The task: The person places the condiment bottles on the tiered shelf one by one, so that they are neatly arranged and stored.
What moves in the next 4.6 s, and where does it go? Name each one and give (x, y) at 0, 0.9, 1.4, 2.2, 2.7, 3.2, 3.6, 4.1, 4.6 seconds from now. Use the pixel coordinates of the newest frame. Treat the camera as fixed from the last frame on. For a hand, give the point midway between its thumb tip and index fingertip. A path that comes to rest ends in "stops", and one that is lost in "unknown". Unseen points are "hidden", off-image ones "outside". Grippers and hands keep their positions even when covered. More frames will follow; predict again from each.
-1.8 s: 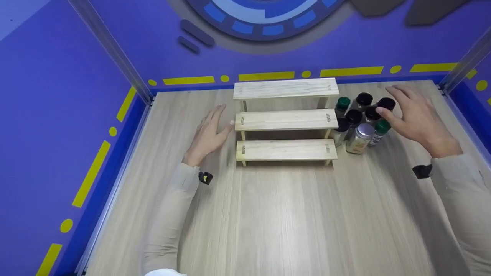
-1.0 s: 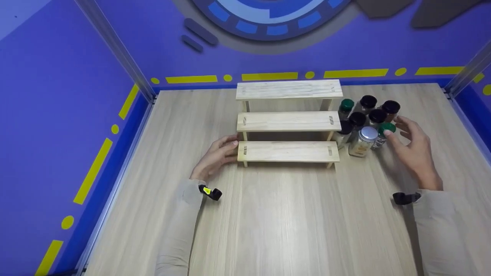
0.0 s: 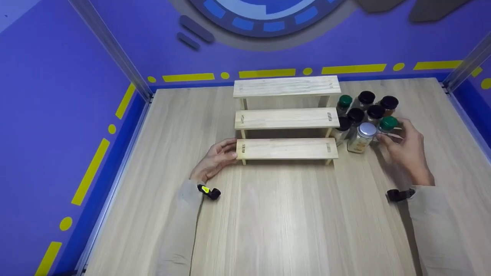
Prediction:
green-capped spice bottle with white label: (385, 129) (404, 102) (384, 78) (332, 53) (297, 51) (271, 54) (256, 66) (250, 72) (248, 73)
right hand: (385, 132) (402, 104) (384, 79) (330, 54) (296, 49) (270, 54) (255, 65) (249, 72) (247, 74)

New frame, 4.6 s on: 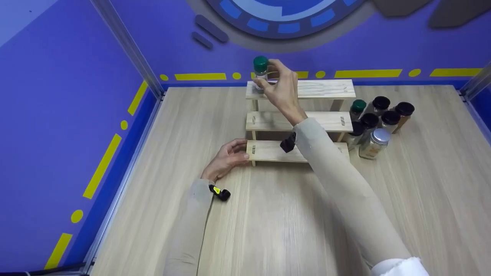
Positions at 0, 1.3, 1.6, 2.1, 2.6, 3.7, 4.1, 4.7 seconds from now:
right hand: (261, 75) (317, 83) (342, 97) (367, 117) (382, 132) (376, 146) (377, 147) (385, 139)

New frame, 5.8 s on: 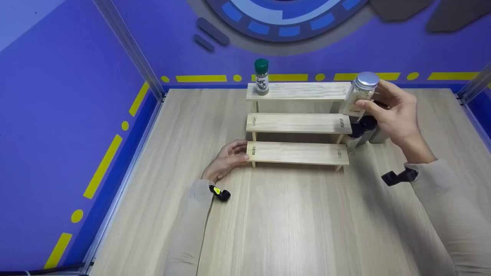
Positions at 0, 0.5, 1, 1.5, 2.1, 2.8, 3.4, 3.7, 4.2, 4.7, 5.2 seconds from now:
silver-capped glass spice jar: (359, 94) (336, 75) (311, 64) (292, 64) (283, 72) (285, 76) stops
right hand: (364, 94) (338, 73) (313, 63) (294, 62) (286, 70) (288, 75) (297, 74) (313, 76) (356, 78) (390, 87) (406, 96)

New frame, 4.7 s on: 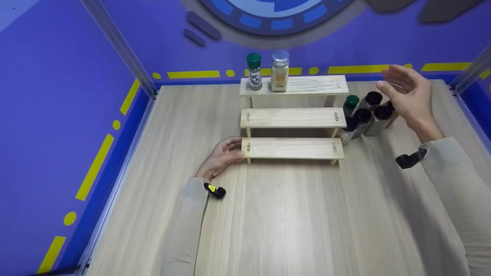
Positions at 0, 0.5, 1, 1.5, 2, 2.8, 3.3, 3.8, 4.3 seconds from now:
black-capped jar of red-brown spice: (393, 116) (393, 116) (393, 116) (394, 109) (393, 110) (404, 101) (415, 87) (410, 70) (385, 59)
right hand: (384, 79) (400, 88) (402, 102) (394, 114) (390, 117) (403, 104) (415, 89) (410, 73) (385, 61)

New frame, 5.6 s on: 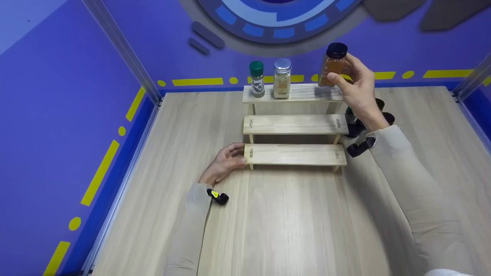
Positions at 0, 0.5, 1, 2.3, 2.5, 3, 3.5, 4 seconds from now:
black-capped jar of red-brown spice: (332, 65) (322, 70) (314, 76) stops
right hand: (335, 66) (324, 72) (318, 77) (327, 79) (339, 80) (372, 90) (387, 104) (387, 117)

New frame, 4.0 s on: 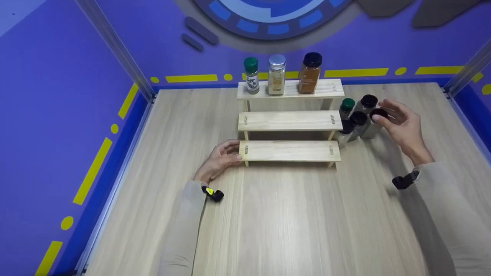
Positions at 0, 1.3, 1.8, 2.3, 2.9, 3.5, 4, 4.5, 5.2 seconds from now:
black-capped jar of pale gray spice: (373, 125) (372, 123) (376, 122) (387, 111) (387, 88) (363, 72) (344, 71) (333, 70) (331, 73)
right hand: (380, 113) (373, 126) (376, 125) (385, 112) (387, 88) (365, 70) (347, 69) (337, 69) (335, 71)

